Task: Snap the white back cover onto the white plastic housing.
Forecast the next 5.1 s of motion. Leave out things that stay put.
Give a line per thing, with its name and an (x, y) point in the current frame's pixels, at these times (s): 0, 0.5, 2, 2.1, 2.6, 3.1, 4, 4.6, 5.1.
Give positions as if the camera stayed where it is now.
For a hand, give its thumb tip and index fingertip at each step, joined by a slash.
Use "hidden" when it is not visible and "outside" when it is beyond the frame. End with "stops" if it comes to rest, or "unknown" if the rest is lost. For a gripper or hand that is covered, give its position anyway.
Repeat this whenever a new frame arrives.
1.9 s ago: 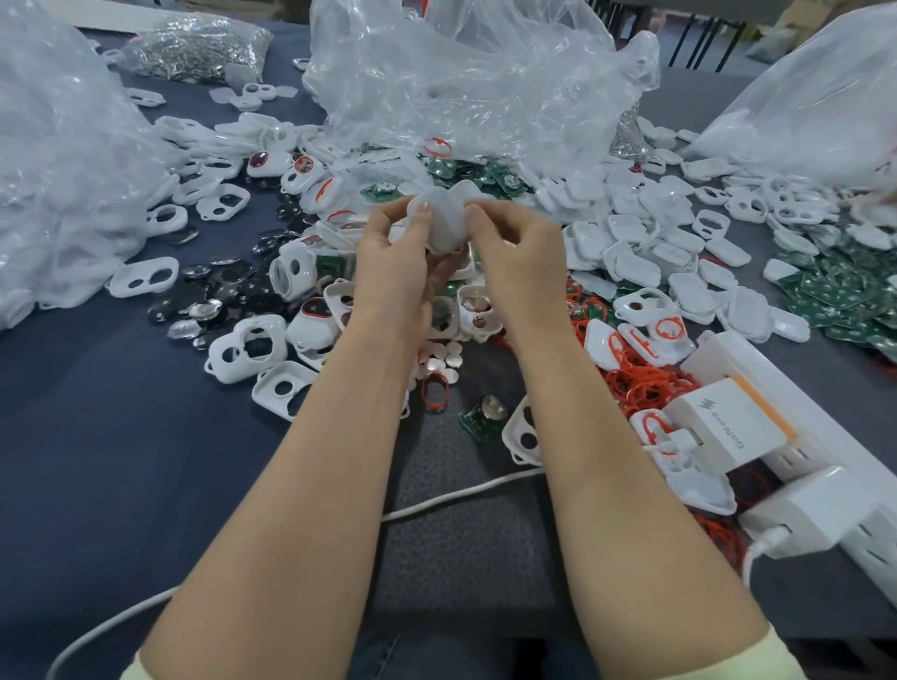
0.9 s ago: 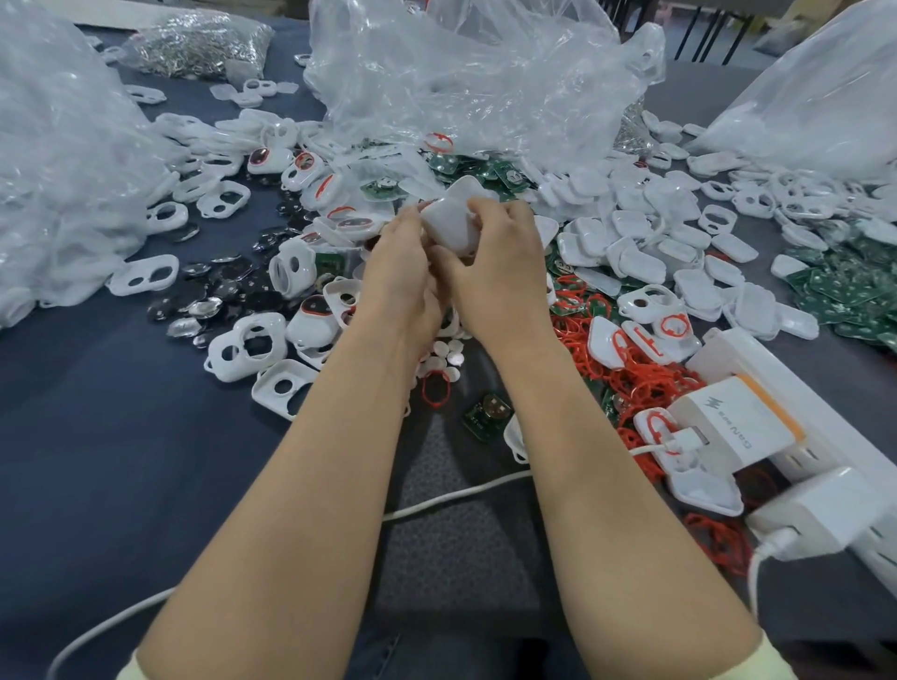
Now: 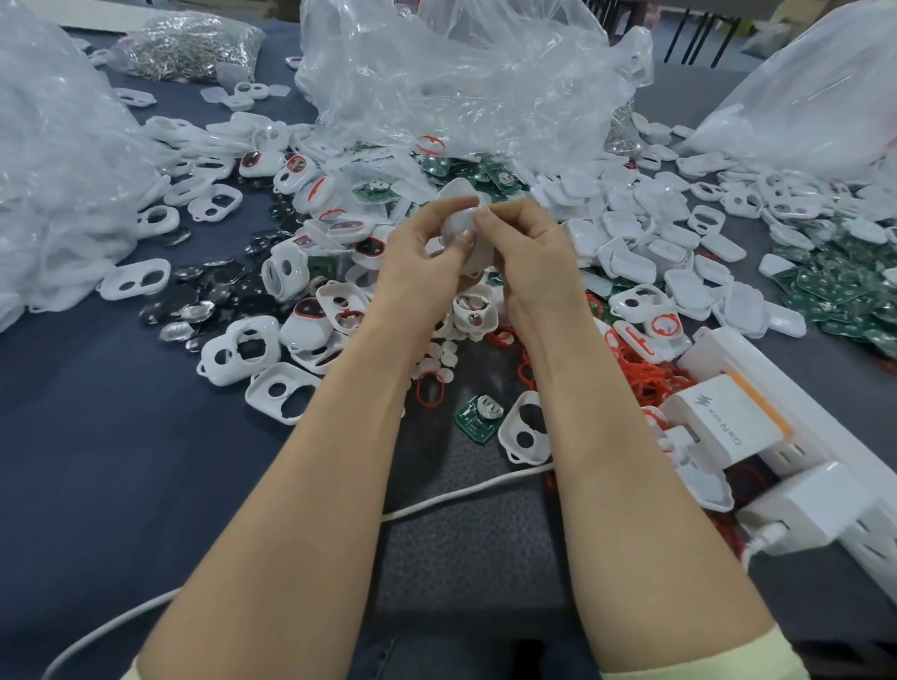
white plastic housing with black panel and red ring: (468, 241) (460, 232) (461, 249) (469, 248) (462, 252) (468, 232) (475, 260) (480, 265) (497, 238)
left hand: (471, 233)/(485, 203) (454, 220)/(448, 208) (454, 243)/(457, 234) (456, 236)/(458, 223) (445, 238)/(460, 237) (449, 208)/(470, 237) (471, 265)/(474, 248) (473, 263)/(465, 265) (480, 238)/(486, 246)
right hand: (474, 221)/(476, 226) (500, 213)/(475, 203) (468, 242)/(471, 243) (476, 236)/(475, 233) (457, 238)/(455, 239) (475, 228)/(455, 211) (480, 249)/(472, 244) (473, 262)/(465, 252) (486, 228)/(486, 243)

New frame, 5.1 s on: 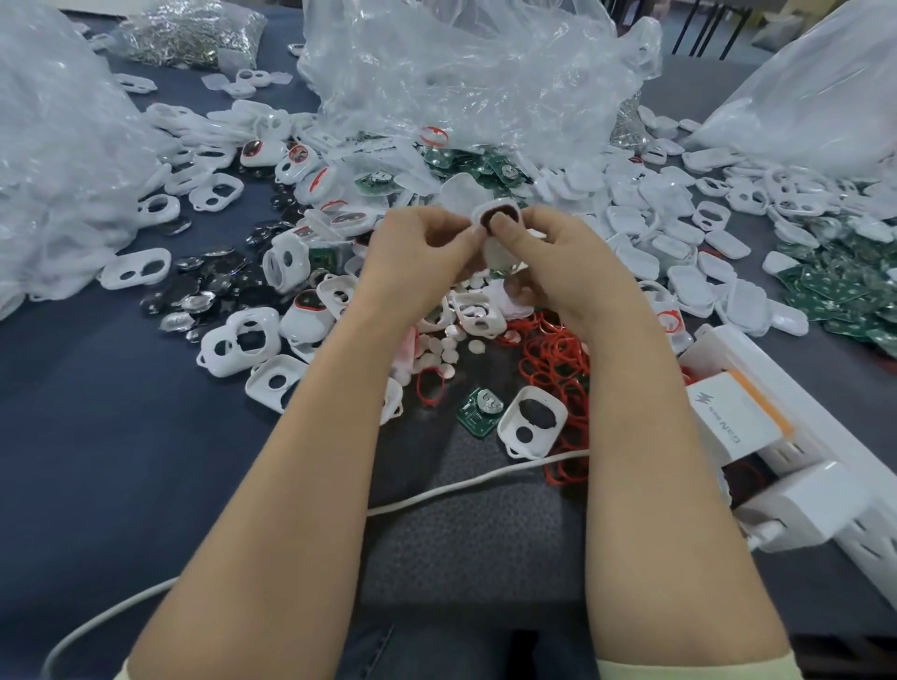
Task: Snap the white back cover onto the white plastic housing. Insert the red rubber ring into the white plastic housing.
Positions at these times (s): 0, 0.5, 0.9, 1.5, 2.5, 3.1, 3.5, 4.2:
white plastic housing with black panel and red ring: (499, 231) (484, 358) hidden hidden (487, 205) (474, 224) (473, 220) (467, 209)
left hand: (482, 231)/(488, 239) (477, 285)/(467, 292) (502, 216)/(543, 244) (539, 265)/(523, 215) (476, 205)/(478, 219) (482, 211)/(481, 220) (475, 210)/(469, 216) (468, 209)/(464, 207)
right hand: (489, 221)/(488, 236) (475, 355)/(481, 344) (507, 351)/(498, 352) (560, 187)/(547, 196) (500, 194)/(502, 198) (488, 219)/(479, 210) (481, 226)/(471, 208) (486, 206)/(476, 210)

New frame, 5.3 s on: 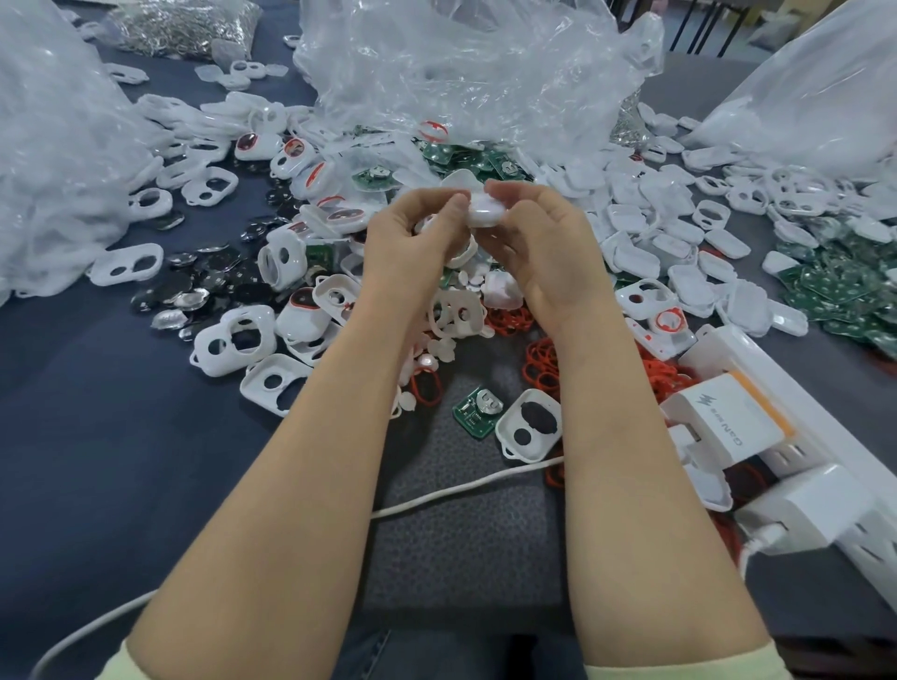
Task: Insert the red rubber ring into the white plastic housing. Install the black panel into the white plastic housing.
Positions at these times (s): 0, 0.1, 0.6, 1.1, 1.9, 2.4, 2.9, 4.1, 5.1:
white plastic housing with black panel and red ring: (460, 241) (459, 241) (459, 241) (466, 208) (465, 241) (474, 210) (476, 211) (475, 222) (476, 208)
white back cover: (484, 210) (485, 206) (483, 204) (467, 194) (466, 231) hidden hidden hidden (479, 196)
left hand: (461, 205)/(469, 203) (462, 210)/(459, 197) (451, 219)/(476, 201) (463, 210)/(447, 185) (455, 238)/(462, 232) (455, 208)/(459, 204) stops
right hand: (499, 217)/(485, 194) (495, 223)/(490, 186) (479, 219)/(490, 192) (485, 203)/(467, 200) (475, 236)/(468, 231) (475, 209)/(472, 213) (473, 211)/(470, 207) (464, 215)/(466, 214) (466, 199)/(469, 186)

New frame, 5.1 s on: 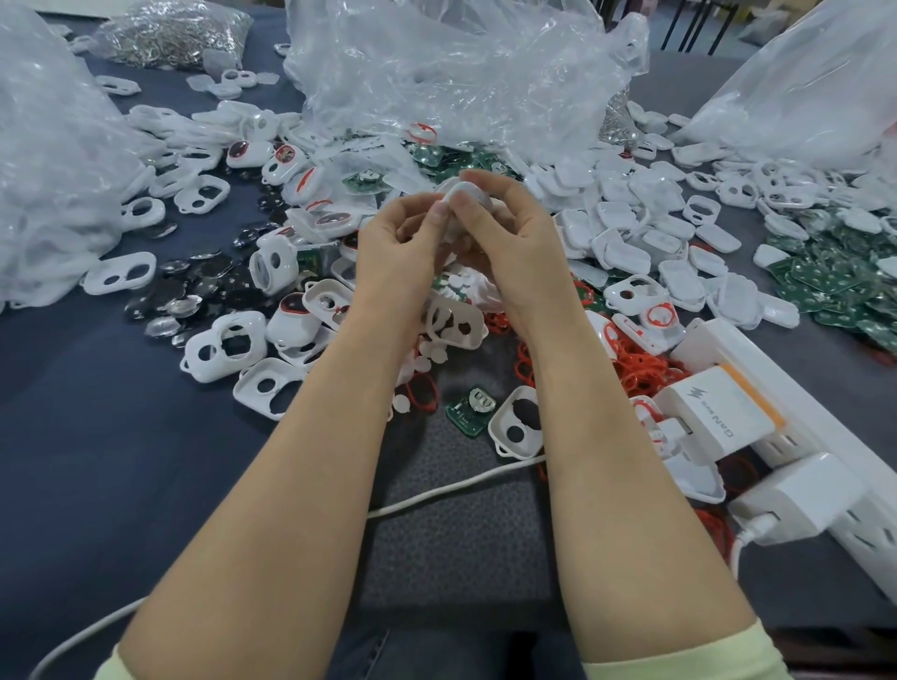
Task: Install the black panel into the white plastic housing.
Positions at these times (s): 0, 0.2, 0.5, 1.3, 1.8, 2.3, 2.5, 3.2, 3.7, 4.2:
white plastic housing with black panel and red ring: (465, 208) (474, 214) (457, 222) (476, 234) (470, 248) (465, 230) (456, 226) (465, 209) (450, 217) (452, 215)
white back cover: (468, 196) (477, 207) (458, 214) (477, 227) (471, 242) (466, 225) (458, 222) hidden hidden hidden
left hand: (447, 209)/(454, 207) (452, 211)/(462, 206) (451, 222)/(436, 188) (452, 228)/(452, 204) (446, 245)/(441, 246) (426, 196)/(433, 225) (428, 201)/(423, 209) (452, 208)/(448, 199) (451, 203)/(436, 206) (460, 204)/(454, 205)
right hand: (455, 199)/(458, 186) (463, 195)/(469, 195) (473, 234)/(474, 197) (469, 236)/(471, 230) (470, 250)/(466, 237) (456, 235)/(450, 218) (449, 227)/(441, 202) (470, 222)/(467, 206) (462, 233)/(447, 221) (462, 231)/(449, 216)

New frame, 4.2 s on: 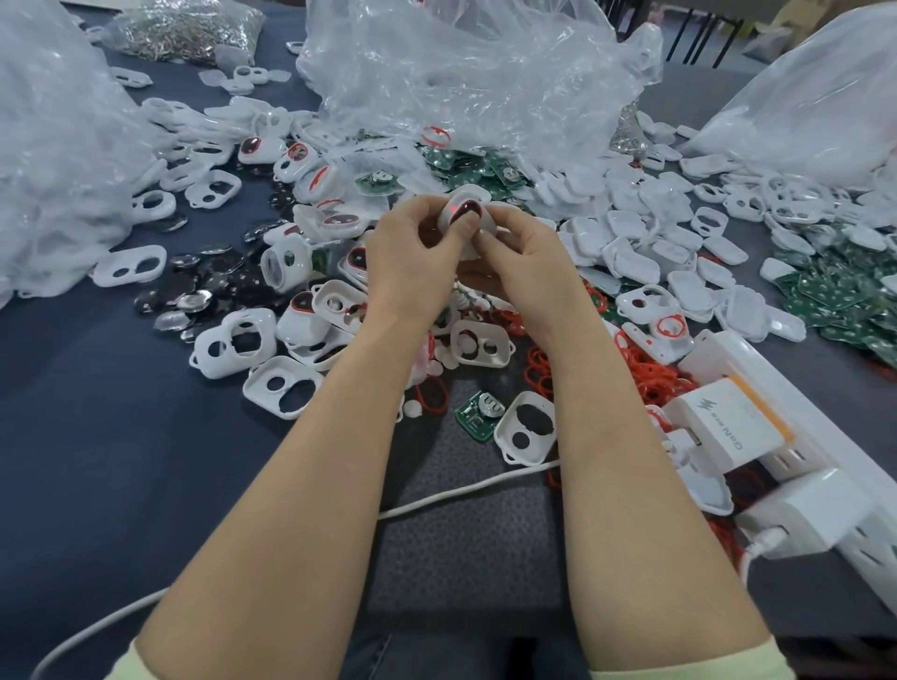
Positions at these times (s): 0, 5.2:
white plastic housing with black panel and red ring: (465, 219) (484, 221)

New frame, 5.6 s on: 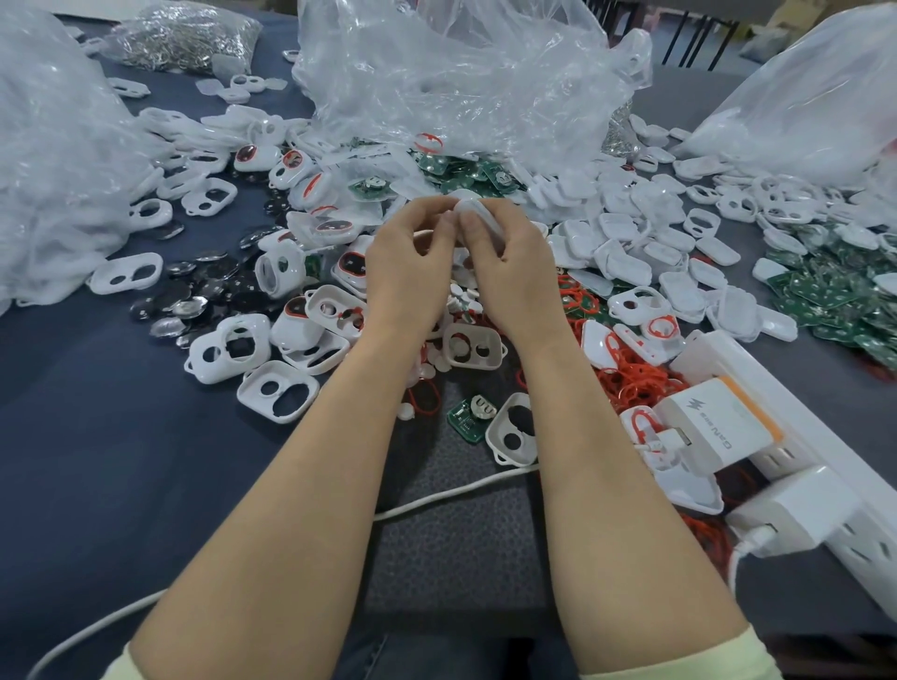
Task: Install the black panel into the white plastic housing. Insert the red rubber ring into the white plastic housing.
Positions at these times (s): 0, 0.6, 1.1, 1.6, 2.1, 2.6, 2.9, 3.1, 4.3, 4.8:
white plastic housing with black panel and red ring: (475, 223) (473, 259) (465, 277) (488, 259) (519, 301) (494, 350) (490, 347) (491, 349) (464, 244) (479, 239)
white back cover: (479, 216) hidden hidden (486, 259) hidden hidden hidden hidden hidden hidden
left hand: (449, 215)/(463, 204) (460, 243)/(459, 241) (440, 263)/(454, 255) (474, 239)/(493, 236) (460, 309)/(458, 263) (455, 347)/(455, 343) (463, 348)/(455, 358) (469, 339)/(455, 351) (450, 228)/(440, 227) (450, 227)/(474, 216)

